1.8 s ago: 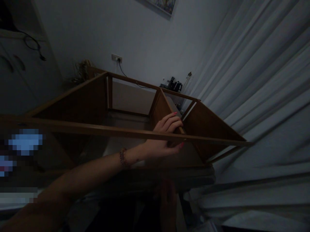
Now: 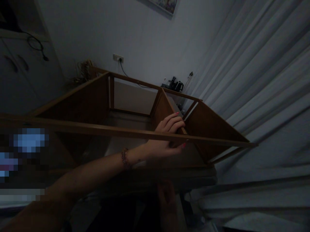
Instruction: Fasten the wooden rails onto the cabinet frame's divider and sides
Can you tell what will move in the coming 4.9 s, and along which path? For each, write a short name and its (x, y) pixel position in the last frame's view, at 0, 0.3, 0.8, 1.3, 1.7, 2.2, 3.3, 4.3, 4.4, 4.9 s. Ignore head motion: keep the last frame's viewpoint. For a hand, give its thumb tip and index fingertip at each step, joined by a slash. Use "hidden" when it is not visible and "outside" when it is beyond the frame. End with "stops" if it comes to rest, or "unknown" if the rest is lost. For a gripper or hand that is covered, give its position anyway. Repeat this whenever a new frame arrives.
right hand: (160, 185)/(161, 184) (162, 185)/(163, 185) (160, 189)/(157, 181) (161, 190)/(157, 179) (164, 187)/(163, 183) (167, 193)/(163, 187) (166, 183)/(163, 177) (156, 188)/(153, 185) (157, 188)/(153, 184) (166, 186)/(164, 179)

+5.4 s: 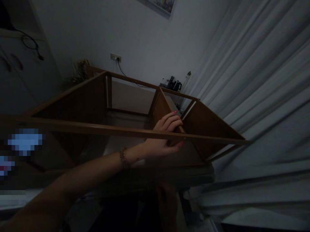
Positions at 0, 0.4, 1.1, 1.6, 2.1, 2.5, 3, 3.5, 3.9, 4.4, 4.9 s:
right hand: (160, 189)/(157, 185) (162, 189)/(159, 181) (159, 183)/(156, 181) (156, 186)/(153, 180) (166, 182)/(165, 174) (162, 188)/(158, 180) (158, 187)/(155, 185) (162, 179)/(167, 172) (158, 182)/(155, 181) (156, 186)/(154, 181) (165, 182)/(163, 173)

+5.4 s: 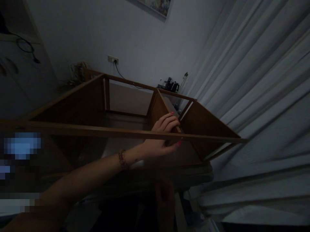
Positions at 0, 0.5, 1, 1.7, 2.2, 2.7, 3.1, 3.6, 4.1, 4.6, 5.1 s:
right hand: (159, 185)/(159, 179) (162, 179)/(162, 174) (160, 183)/(157, 185) (169, 181)/(168, 177) (166, 179)/(165, 175) (158, 182)/(154, 178) (162, 182)/(159, 177) (166, 179)/(164, 174) (163, 180)/(162, 174) (159, 183)/(156, 181) (156, 183)/(152, 187)

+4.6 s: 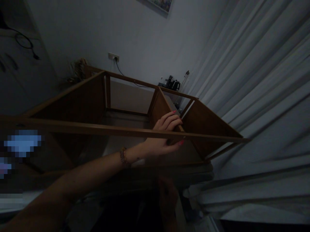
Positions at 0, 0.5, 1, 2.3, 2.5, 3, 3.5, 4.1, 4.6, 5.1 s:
right hand: (160, 181)/(157, 180) (157, 182)/(153, 186) (158, 180)/(157, 186) (155, 184)/(148, 182) (160, 179)/(153, 178) (166, 177)/(159, 177) (165, 179)/(156, 178) (163, 178)/(155, 179) (161, 183)/(161, 176) (161, 184)/(159, 179)

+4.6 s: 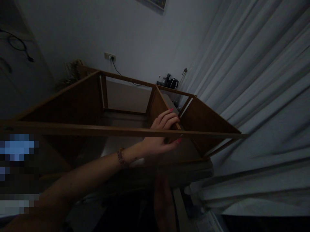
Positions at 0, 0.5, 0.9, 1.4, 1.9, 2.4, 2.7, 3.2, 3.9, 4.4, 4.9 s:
right hand: (161, 182)/(161, 174) (160, 182)/(159, 178) (159, 180)/(158, 175) (158, 182)/(156, 178) (160, 180)/(156, 176) (163, 180)/(159, 173) (158, 181)/(156, 174) (162, 176)/(165, 173) (156, 183)/(153, 183) (155, 185)/(149, 177) (166, 179)/(164, 170)

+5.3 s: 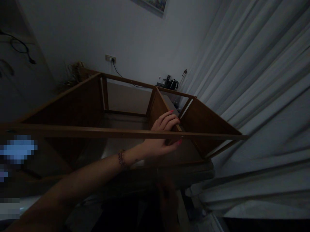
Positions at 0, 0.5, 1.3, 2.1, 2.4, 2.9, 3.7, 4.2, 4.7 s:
right hand: (161, 185)/(161, 178) (163, 180)/(167, 175) (158, 189)/(155, 180) (164, 181)/(164, 175) (161, 186)/(160, 180) (162, 180)/(165, 174) (159, 187)/(156, 182) (166, 180)/(165, 174) (161, 185)/(156, 178)

